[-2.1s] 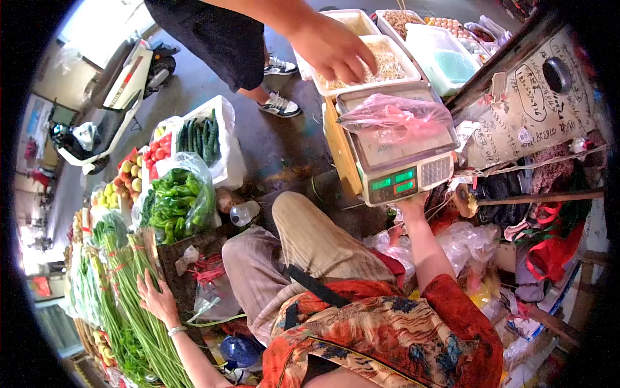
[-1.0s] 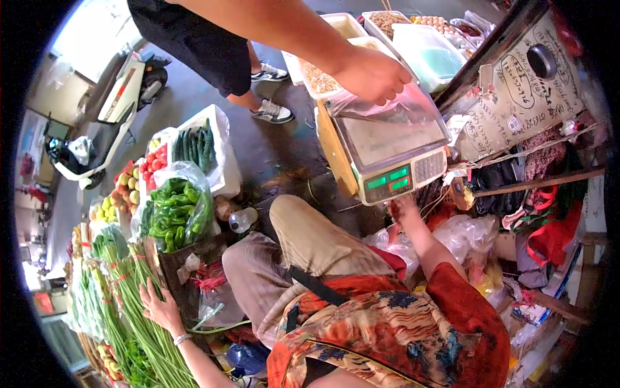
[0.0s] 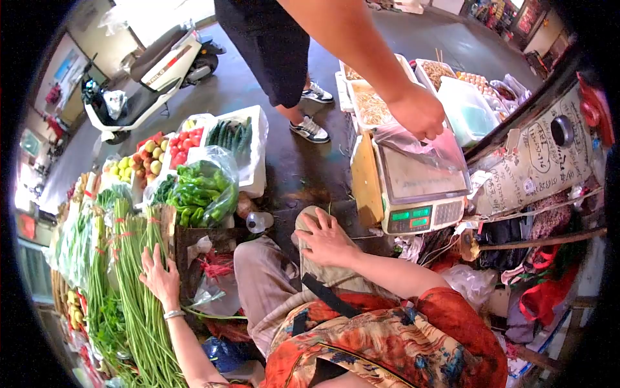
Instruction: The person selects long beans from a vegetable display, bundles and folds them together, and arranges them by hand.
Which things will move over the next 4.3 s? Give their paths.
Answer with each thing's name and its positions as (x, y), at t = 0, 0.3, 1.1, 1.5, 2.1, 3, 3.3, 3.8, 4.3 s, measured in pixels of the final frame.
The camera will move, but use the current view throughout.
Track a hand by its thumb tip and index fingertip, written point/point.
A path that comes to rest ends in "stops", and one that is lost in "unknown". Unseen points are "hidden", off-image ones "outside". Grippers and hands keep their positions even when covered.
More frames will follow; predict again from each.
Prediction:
left hand: (165, 262)/(154, 246) (168, 262)/(155, 246) (166, 263)/(153, 248) (168, 263)/(155, 246) (167, 262)/(155, 244) (168, 263)/(155, 243) (166, 262)/(154, 243) (174, 268)/(157, 250) (266, 340)/(251, 328)
right hand: (305, 250)/(299, 230) (301, 247)/(296, 230) (296, 236)/(293, 227) (291, 227)/(292, 222) (288, 222)/(288, 220) (259, 238)/(257, 236) (255, 244)/(254, 242) (262, 245)/(261, 243) (268, 249)/(267, 248)

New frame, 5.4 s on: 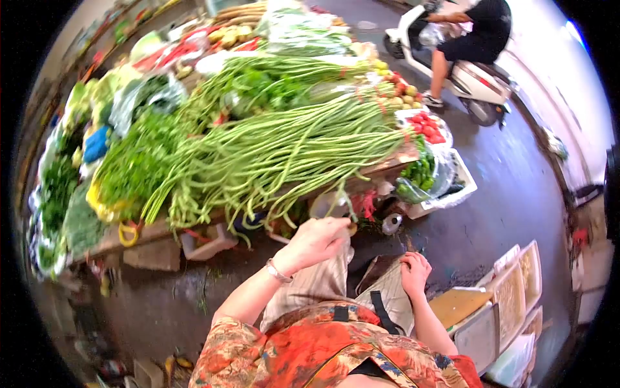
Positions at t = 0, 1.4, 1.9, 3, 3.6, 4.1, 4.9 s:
bundle of long green beans with red tie: (315, 167) (294, 85) (377, 148) (325, 268) (315, 266) (318, 268) (321, 268)
left hand: (340, 239)/(346, 222) outside unknown
right hand: (404, 265)/(404, 262) (413, 260)/(413, 258) (423, 263)/(436, 224) (430, 292)/(419, 289) (437, 284)/(436, 278) (407, 283)/(406, 280) (414, 278)/(418, 277)

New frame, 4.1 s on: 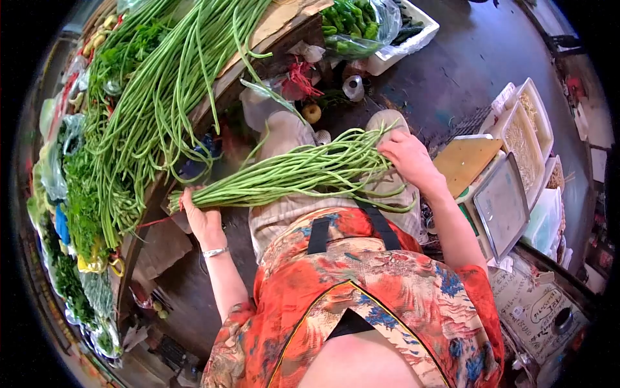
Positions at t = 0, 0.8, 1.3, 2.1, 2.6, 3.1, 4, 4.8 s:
bundle of long green beans with red tie: (286, 175) (291, 172) (276, 176) (384, 157) (401, 136) (426, 157) (310, 102) (211, 61)
left hand: (188, 187)/(187, 189) (191, 187)/(189, 190) (181, 191)/(181, 193) (353, 241)/(315, 100) (382, 229)/(390, 199) (274, 108)/(276, 90) (224, 171)/(243, 81) (159, 120)/(153, 94)
right hand: (386, 153)/(383, 150) (395, 143)/(400, 141) (435, 129)/(441, 115) (331, 205)/(333, 170) (437, 110)/(361, 39) (473, 107)/(454, 82) (289, 11)/(268, 3) (263, 12)/(263, 21)

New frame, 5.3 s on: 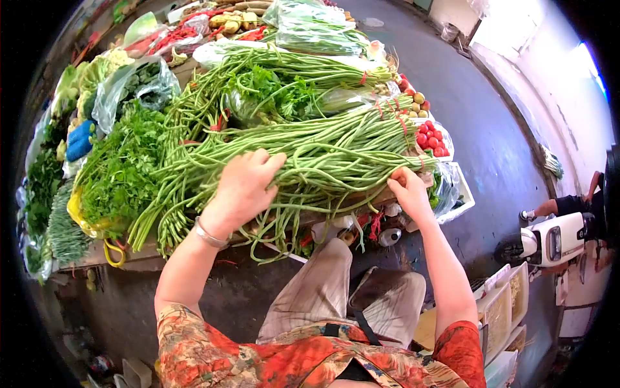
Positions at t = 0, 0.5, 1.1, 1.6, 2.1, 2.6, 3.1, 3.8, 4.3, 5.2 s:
bundle of long green beans with red tie: (295, 62) (295, 62) (269, 62) (285, 49) (530, 33) (545, 327) (456, 321) (336, 265) (311, 280) (331, 274)
left hand: (273, 189)/(285, 160) (275, 196)/(283, 156) (276, 195)/(283, 155) (277, 191)/(282, 156) (275, 195)/(283, 160) (294, 239)/(313, 185) (456, 379)/(480, 333) (377, 298)/(381, 264) (332, 296)/(335, 277) (366, 307)/(360, 290)
right hand: (391, 181)/(395, 177) (394, 113)/(394, 106) (354, 94)/(355, 71) (387, 48)/(395, 33) unknown

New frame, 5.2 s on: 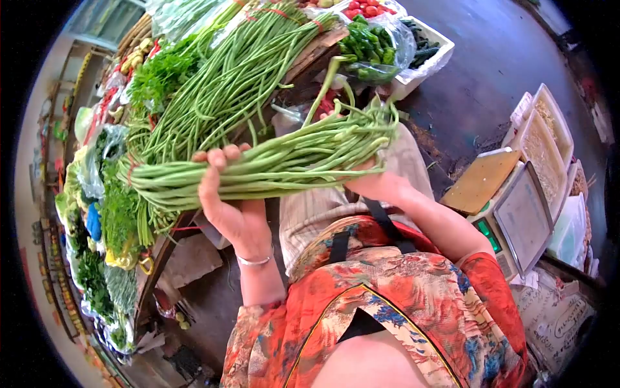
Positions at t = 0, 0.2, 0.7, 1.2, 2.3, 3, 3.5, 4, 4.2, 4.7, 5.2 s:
bundle of long green beans with red tie: (271, 167) (324, 171) (362, 189) (366, 186) (372, 184) (376, 186) (377, 186) (376, 186) stops
left hand: (214, 165)/(206, 154) (300, 164)/(289, 153) (342, 177)/(336, 166) (336, 175)/(333, 167) stops
right hand: (329, 168)/(314, 143) (387, 169)/(376, 146) (433, 200)/(431, 193) (436, 166)/(434, 160) (434, 195)/(433, 192) (454, 180)/(455, 176) (451, 177)/(449, 169) (454, 190)/(456, 190) (455, 192)/(458, 192) (456, 176)/(457, 180) (455, 182)/(454, 173)

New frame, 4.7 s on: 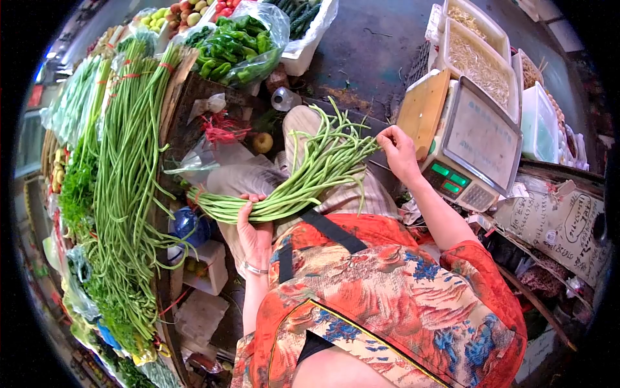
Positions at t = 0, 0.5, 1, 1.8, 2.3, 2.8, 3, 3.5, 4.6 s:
right hand: (381, 135)/(384, 138) (386, 137)/(380, 128) (393, 151)/(382, 149) (387, 149)/(378, 143) (381, 138)/(376, 136) (389, 142)/(389, 142) (389, 147)/(390, 147) (395, 124)/(395, 121) (368, 140)/(366, 138)

